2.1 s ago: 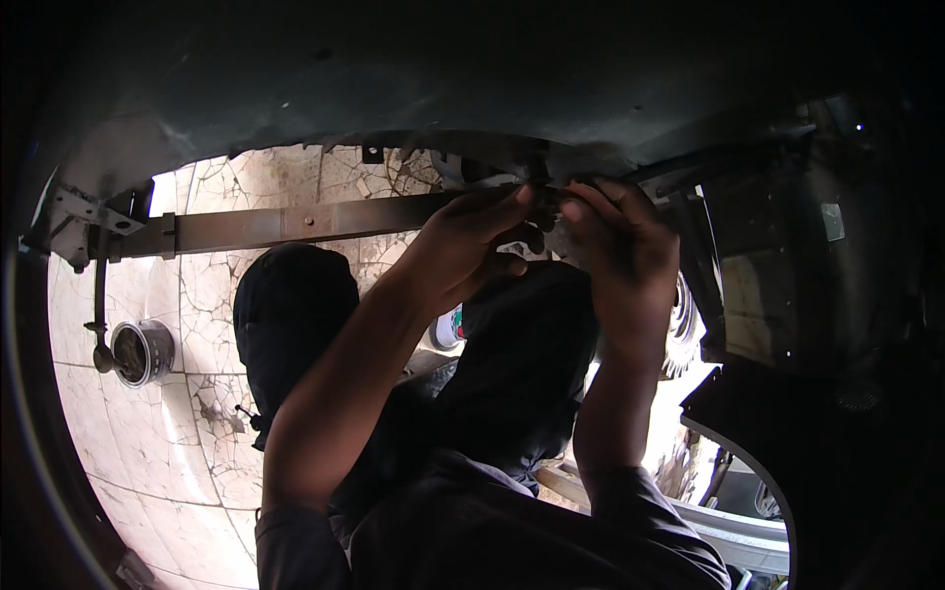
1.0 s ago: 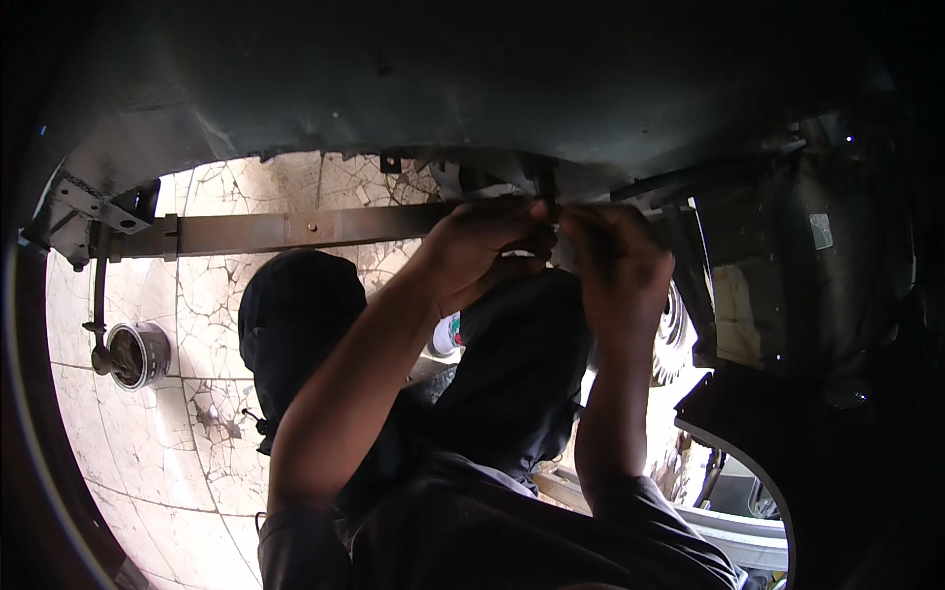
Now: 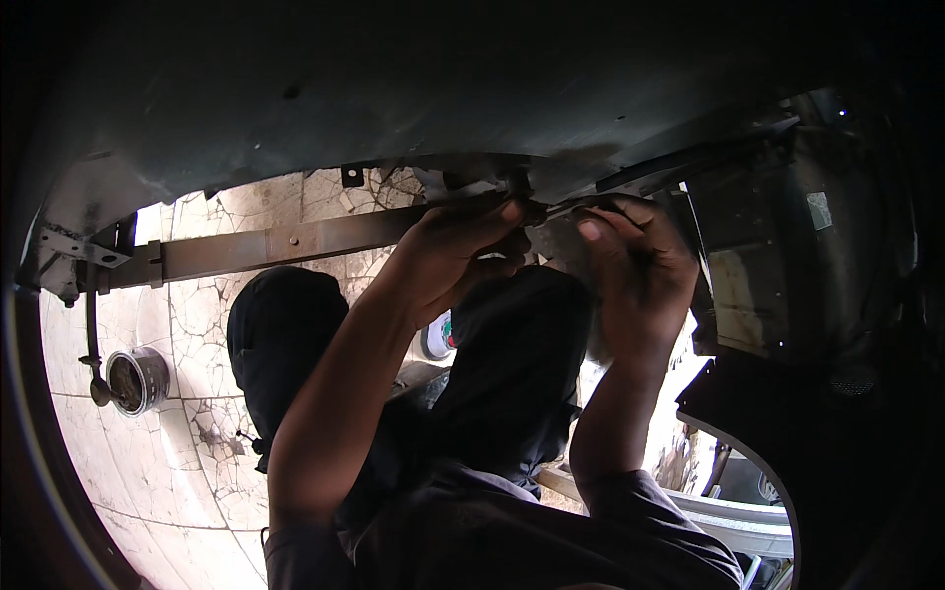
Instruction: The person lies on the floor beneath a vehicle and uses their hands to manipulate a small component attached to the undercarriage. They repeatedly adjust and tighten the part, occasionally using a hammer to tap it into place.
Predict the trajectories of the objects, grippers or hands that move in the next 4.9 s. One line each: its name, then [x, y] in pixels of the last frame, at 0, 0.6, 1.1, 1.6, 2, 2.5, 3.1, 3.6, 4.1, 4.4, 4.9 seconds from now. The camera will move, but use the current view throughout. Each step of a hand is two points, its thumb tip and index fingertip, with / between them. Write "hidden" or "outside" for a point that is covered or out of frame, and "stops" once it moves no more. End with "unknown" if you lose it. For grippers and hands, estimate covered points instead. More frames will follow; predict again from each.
piece of reddish-brown sandpaper: [565, 209] [533, 205] [528, 205] [529, 208] [533, 200] [534, 197] [547, 215] [584, 192] [548, 223] [549, 217] [533, 211]
left hand: [511, 197]/[533, 215] [510, 200]/[526, 215] [504, 200]/[523, 215] [510, 202]/[527, 217] [511, 202]/[530, 218] [509, 199]/[529, 215] [511, 201]/[530, 217] [501, 205]/[507, 213] [470, 214]/[498, 211] [483, 213]/[505, 206] [505, 212]/[509, 215]
right hand: [577, 224]/[592, 200] [548, 212]/[549, 197] [547, 215]/[546, 202] [547, 217]/[551, 203] [545, 214]/[548, 200] [547, 210]/[549, 201] [561, 222]/[565, 209] [580, 204]/[578, 185] [540, 231]/[540, 209] [541, 231]/[539, 205] [527, 224]/[538, 201]

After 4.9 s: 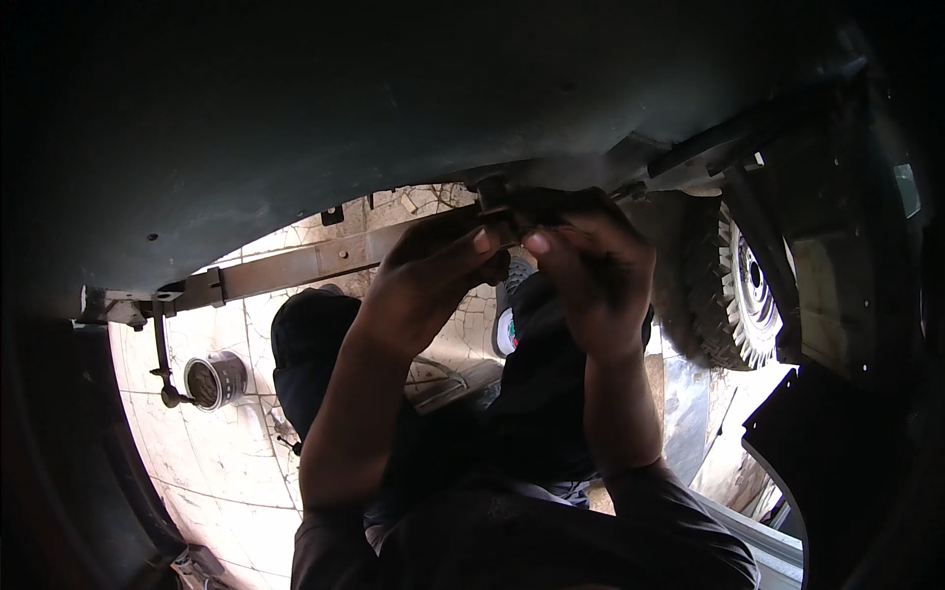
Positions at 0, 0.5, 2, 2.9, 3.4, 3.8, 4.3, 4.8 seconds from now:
left hand: [488, 229]/[516, 223] [497, 236]/[517, 220] [478, 211]/[521, 203] [472, 216]/[511, 210] [480, 211]/[516, 210] stops
right hand: [523, 237]/[533, 208] [527, 242]/[537, 216] [531, 236]/[537, 219] stops

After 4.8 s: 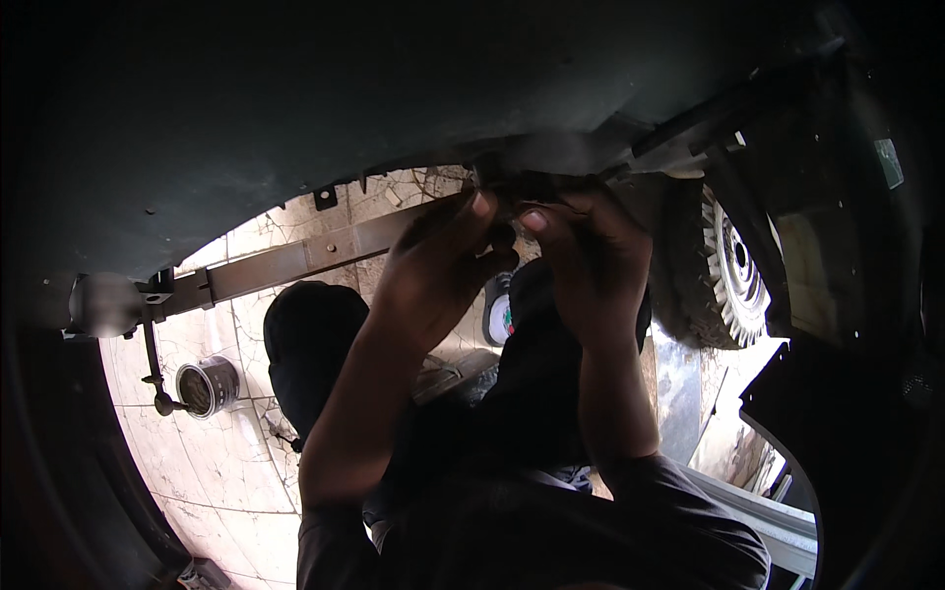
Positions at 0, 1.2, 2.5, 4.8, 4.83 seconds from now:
piece of reddish-brown sandpaper: [529, 202] [530, 205] [521, 187] [583, 215] [591, 203]
left hand: [473, 189]/[507, 193] [469, 189]/[507, 192] [465, 182]/[505, 189] [460, 207]/[502, 207] [461, 205]/[502, 207]
right hand: [523, 210]/[527, 199] [523, 214]/[527, 197] [520, 208]/[527, 193] [569, 237]/[570, 218] [582, 230]/[581, 211]

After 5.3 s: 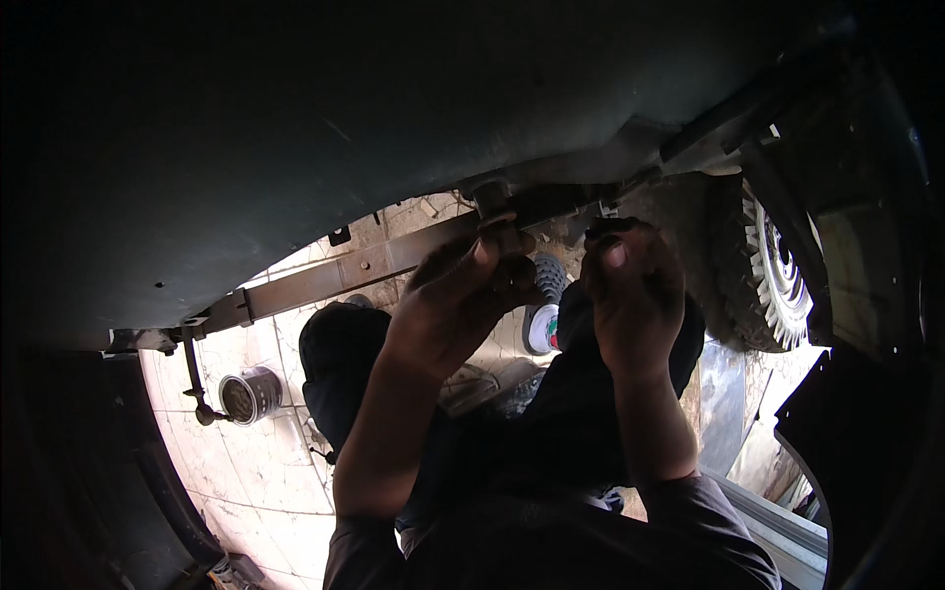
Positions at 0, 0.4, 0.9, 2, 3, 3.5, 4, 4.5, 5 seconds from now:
piece of reddish-brown sandpaper: [610, 230] [528, 233] [523, 241] hidden hidden hidden hidden hidden hidden
wooden-handled wire brush: [471, 395] [471, 395] [471, 395] [471, 395] [594, 324] [582, 322] [580, 305] [578, 296] [567, 291]
left hand: [468, 237]/[519, 218] [476, 236]/[520, 226] [477, 229]/[519, 225] [380, 317]/[407, 325] [500, 209]/[526, 226] [495, 224]/[521, 219] [512, 228]/[530, 224] [482, 220]/[516, 215] [496, 232]/[530, 237]
right hand: [609, 249]/[603, 233] [532, 246]/[535, 229] [542, 257]/[546, 234] [456, 326]/[451, 319] [604, 354]/[593, 348] [607, 336]/[582, 343] [598, 336]/[577, 340] [578, 351]/[575, 322] [598, 374]/[641, 292]

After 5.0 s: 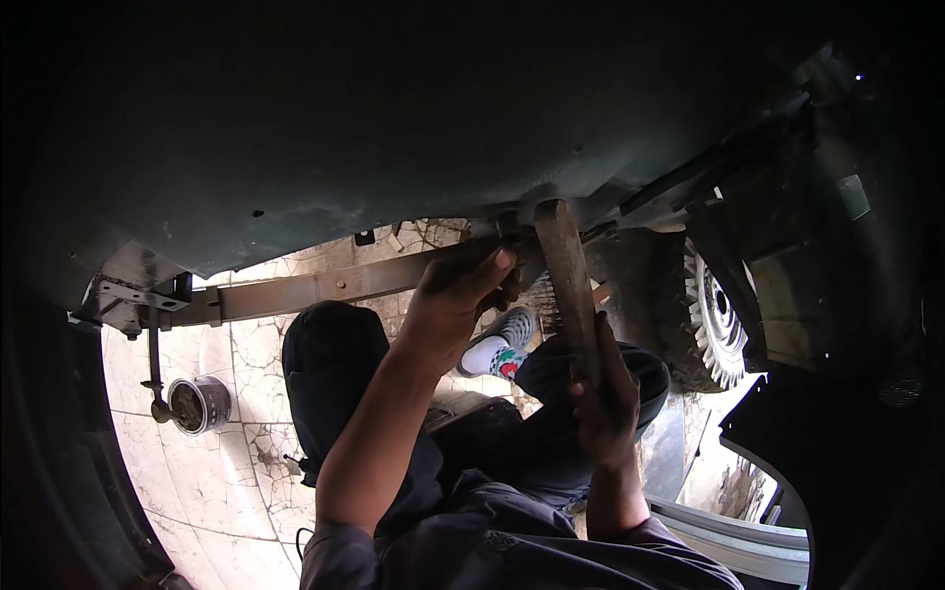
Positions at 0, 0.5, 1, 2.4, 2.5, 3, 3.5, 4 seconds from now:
piece of reddish-brown sandpaper: hidden hidden hidden hidden hidden [588, 316] [561, 255] [542, 239]
wooden-handled wire brush: [571, 292] [548, 298] [551, 324] hidden hidden hidden hidden hidden
left hand: [507, 252]/[523, 263] [501, 251]/[528, 257] [500, 250]/[528, 246] [500, 261]/[524, 240] [499, 262]/[525, 241] [504, 244]/[529, 239] [502, 257]/[526, 260] [504, 243]/[532, 242]
right hand: [574, 377]/[607, 314] [549, 380]/[582, 323] [553, 392]/[582, 343] [444, 382]/[455, 357] [447, 377]/[459, 356] [578, 323]/[576, 317] [557, 263]/[558, 243] [554, 240]/[549, 242]

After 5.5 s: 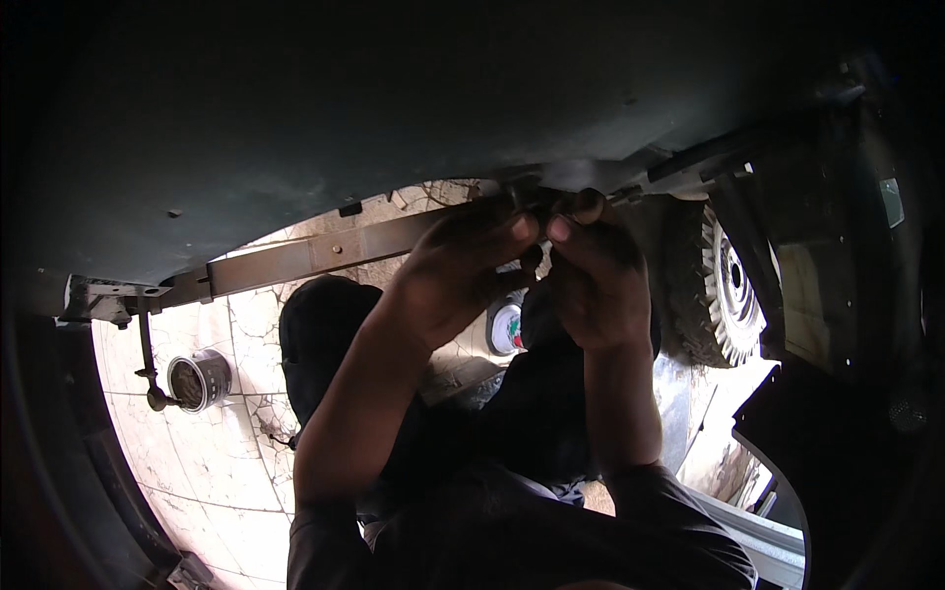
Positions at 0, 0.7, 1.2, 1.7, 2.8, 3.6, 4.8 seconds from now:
piece of reddish-brown sandpaper: [552, 211] [551, 208] [552, 210] [595, 222] [559, 268] [542, 291] [574, 272]
left hand: [513, 215]/[543, 215] [517, 217]/[542, 208] [524, 218]/[545, 210] [549, 241]/[551, 244] [547, 296]/[535, 276] [519, 295]/[510, 242] [535, 292]/[533, 275]
right hand: [546, 221]/[554, 208] [540, 249]/[537, 207] [544, 245]/[550, 216] [575, 249]/[583, 220] [567, 293]/[580, 271] [579, 288]/[585, 230] [591, 265]/[576, 253]

